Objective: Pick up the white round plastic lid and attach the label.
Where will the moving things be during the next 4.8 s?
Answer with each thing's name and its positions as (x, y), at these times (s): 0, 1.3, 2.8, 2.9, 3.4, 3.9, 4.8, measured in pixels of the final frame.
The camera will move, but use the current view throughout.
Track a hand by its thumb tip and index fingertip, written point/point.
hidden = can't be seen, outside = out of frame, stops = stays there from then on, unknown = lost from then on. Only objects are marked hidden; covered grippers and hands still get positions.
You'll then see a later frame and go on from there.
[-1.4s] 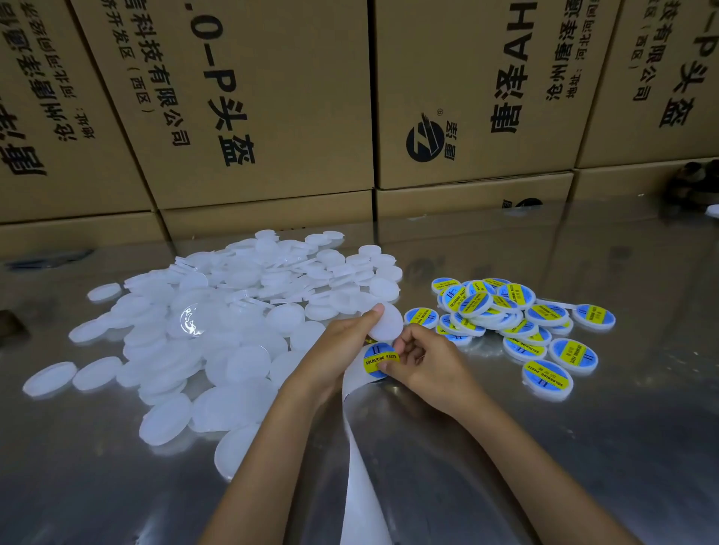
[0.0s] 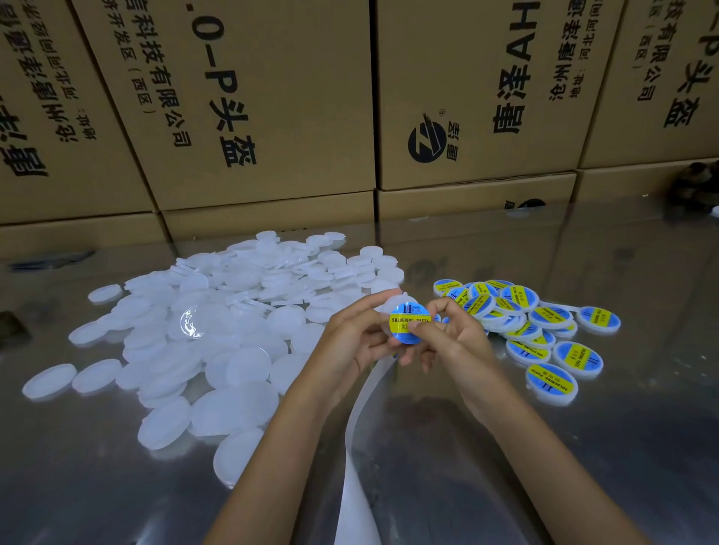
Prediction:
white round plastic lid: (399, 312) (407, 312) (403, 328) (396, 330) (407, 328) (397, 318) (507, 301)
round blue and yellow label: (409, 323) (407, 312) (403, 326) (396, 330) (407, 328) (397, 316) (507, 299)
left hand: (388, 319)/(405, 294) (390, 313)/(407, 288) (416, 332)/(407, 304) (405, 313)/(399, 310) (401, 329)/(417, 300) (403, 321)/(400, 291) (338, 309)/(351, 295)
right hand: (410, 323)/(426, 319) (397, 318)/(434, 330) (430, 302)/(422, 340) (412, 311)/(417, 345) (420, 309)/(436, 350) (409, 311)/(427, 351) (510, 313)/(490, 316)

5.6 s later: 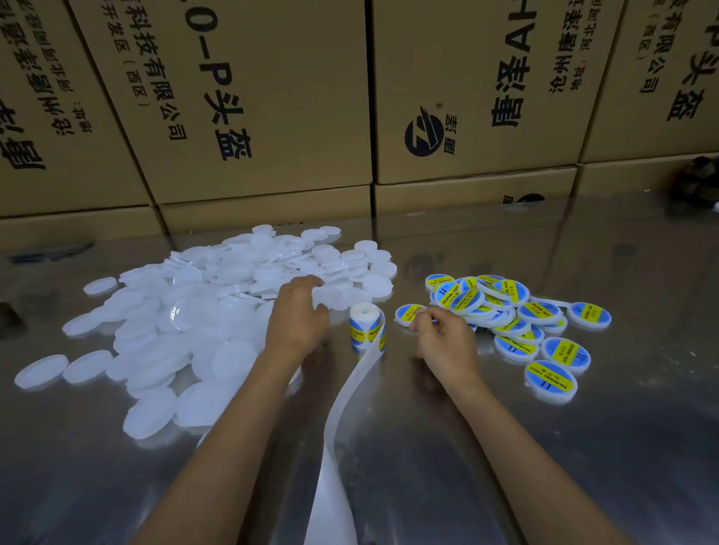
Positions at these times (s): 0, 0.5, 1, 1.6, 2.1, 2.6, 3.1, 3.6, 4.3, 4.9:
white round plastic lid: (328, 297) (346, 276) (356, 307) (360, 309) (360, 310) (364, 315) (361, 316) (346, 296) (384, 314) (372, 325)
round blue and yellow label: hidden hidden hidden (371, 350) (366, 354) (366, 358) (375, 362) (399, 324) (387, 315) (408, 318)
label roll with white backing strip: (366, 328) (366, 328) (370, 334) (357, 345) (352, 353) (354, 352) (359, 352) (354, 364) stops
left hand: (318, 304)/(319, 279) (338, 276)/(342, 275) (343, 301)/(351, 307) (347, 303)/(351, 316) (347, 303)/(352, 309) (351, 306)/(354, 312) (354, 304)/(353, 315) (336, 297)/(348, 289) (367, 314)/(377, 294) (358, 315)/(368, 298)
right hand: (424, 312)/(417, 330) (421, 313)/(416, 330) (386, 340)/(378, 313) (377, 348)/(366, 336) (365, 348)/(374, 339) (366, 354)/(381, 347) (381, 359)/(394, 355) (399, 328)/(412, 319) (388, 316)/(403, 310) (407, 313)/(418, 310)

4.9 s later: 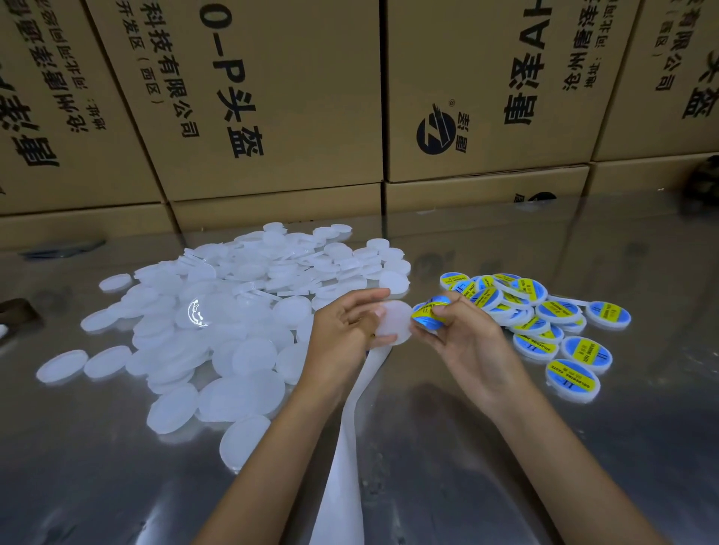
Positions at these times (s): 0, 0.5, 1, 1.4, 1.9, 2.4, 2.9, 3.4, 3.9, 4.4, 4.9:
white round plastic lid: (392, 323) (393, 317) (399, 310) (408, 311) (415, 314) (413, 318) (407, 309) (412, 321) (399, 326) (412, 332) (399, 320)
round blue and yellow label: (430, 316) (435, 317) (413, 314) (416, 314) (418, 315) (415, 319) (407, 309) (412, 321) (399, 326) (412, 332) (399, 320)
left hand: (378, 312)/(389, 295) (373, 310)/(384, 297) (386, 319)/(394, 290) (398, 320)/(401, 291) (403, 321)/(407, 294) (402, 317)/(404, 297) (388, 312)/(393, 294) (412, 333)/(404, 287) (389, 299)/(391, 312) (416, 338)/(414, 303) (386, 304)/(393, 295)
right hand: (429, 311)/(441, 307) (431, 306)/(449, 306) (414, 312)/(430, 306) (412, 309)/(436, 307) (413, 310)/(438, 310) (406, 314)/(433, 315) (393, 314)/(418, 323) (429, 300)/(431, 351) (385, 334)/(421, 345) (430, 298)/(440, 348) (391, 324)/(431, 356)

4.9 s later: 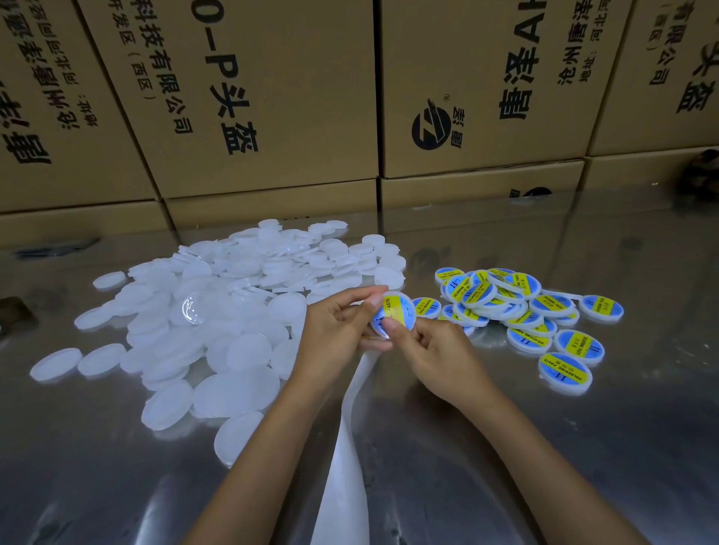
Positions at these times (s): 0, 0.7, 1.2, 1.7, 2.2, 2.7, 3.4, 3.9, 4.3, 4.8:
white round plastic lid: (392, 315) (485, 293) (477, 294) stops
white round plastic lid: hidden (318, 326) (316, 323) (394, 295) (352, 302) (348, 317) (345, 292) (349, 305) (333, 296) (374, 301)
round blue and yellow label: (392, 315) (485, 292) (477, 293) stops
round blue and yellow label: hidden hidden hidden hidden hidden (378, 320) (371, 334) (384, 348) (397, 367) (390, 306)
label roll with white backing strip: (366, 364) (366, 364) (366, 364) (366, 364) (366, 364) (367, 319) (350, 322) (355, 321) (364, 359) (364, 359)
left hand: (379, 299)/(387, 290) (298, 307)/(314, 283) (316, 326)/(313, 311) (385, 308)/(404, 289) (349, 297)/(354, 275) (348, 310)/(352, 289) (343, 285)/(342, 273) (345, 300)/(356, 282) (326, 292)/(335, 272) (357, 290)/(379, 275)
right hand: (385, 319)/(424, 350) (477, 300)/(471, 312) (444, 303)/(438, 315) (413, 288)/(388, 312) (425, 303)/(415, 303) (376, 327)/(374, 313) (365, 333)/(381, 329) (376, 348)/(366, 323) (387, 362)/(354, 345) (386, 304)/(387, 275)

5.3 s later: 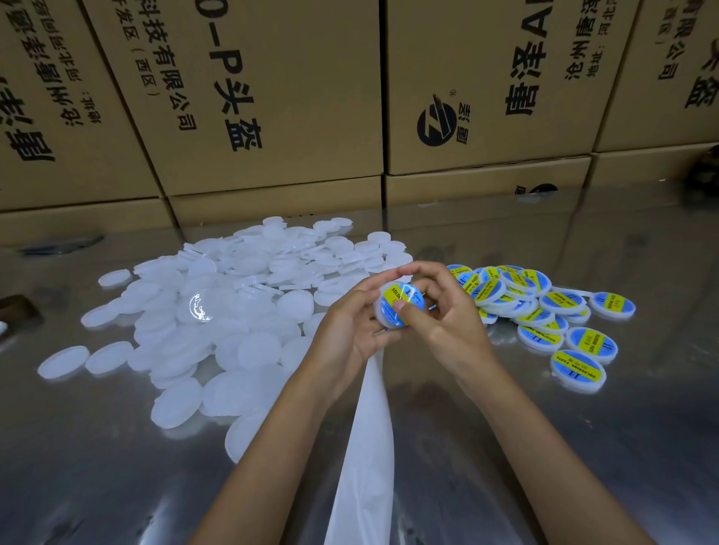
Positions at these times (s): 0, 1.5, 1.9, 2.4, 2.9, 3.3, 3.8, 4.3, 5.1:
white round plastic lid: (395, 305) (396, 313) (389, 316) (382, 316) (393, 306) (521, 276) (547, 283) stops
white round plastic lid: hidden hidden hidden hidden hidden hidden (329, 327) (327, 326) (380, 313)
round blue and yellow label: (401, 305) (396, 313) (389, 316) (382, 316) (393, 305) (521, 275) (547, 282) stops
left hand: (382, 292)/(407, 272) (397, 306)/(393, 289) (378, 291)/(388, 293) (385, 300)/(371, 300) (390, 315)/(393, 277) (362, 305)/(372, 281) (309, 306)/(326, 284) (340, 332)/(329, 325) (371, 297)/(379, 300)
right hand: (396, 302)/(399, 275) (413, 281)/(407, 314) (391, 300)/(410, 333) (395, 293)/(400, 336) (402, 294)/(407, 336) (519, 287)/(495, 293) (510, 288)/(495, 290) (427, 305)/(422, 323) (383, 308)/(393, 307)

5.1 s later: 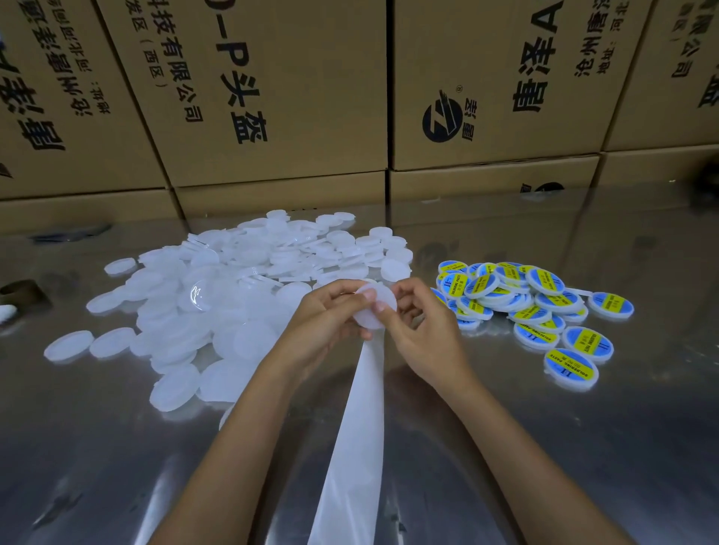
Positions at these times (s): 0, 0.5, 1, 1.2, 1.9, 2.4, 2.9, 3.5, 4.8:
white round plastic lid: (374, 306) (343, 293) (350, 299) (352, 300) (344, 298) (337, 284) (374, 290) (374, 285) (361, 297)
round blue and yellow label: hidden (383, 312) (368, 321) (368, 327) (362, 336) (388, 302) (381, 293) (376, 285) (363, 297)
label roll with white backing strip: (372, 340) (372, 340) (354, 329) (350, 332) (349, 323) (353, 339) stops
left hand: (366, 290)/(374, 293) (337, 280)/(342, 283) (341, 288)/(350, 293) (343, 287)/(354, 297) (337, 286)/(346, 291) (330, 274)/(338, 277) (358, 291)/(374, 265) (362, 288)/(372, 260) (351, 270)/(364, 271)
right hand: (378, 301)/(388, 301) (397, 306)/(388, 285) (370, 313)/(373, 304) (370, 318)/(375, 315) (362, 330)/(373, 327) (384, 302)/(398, 293) (375, 292)/(391, 283) (373, 286)/(404, 268) (360, 296)/(382, 320)

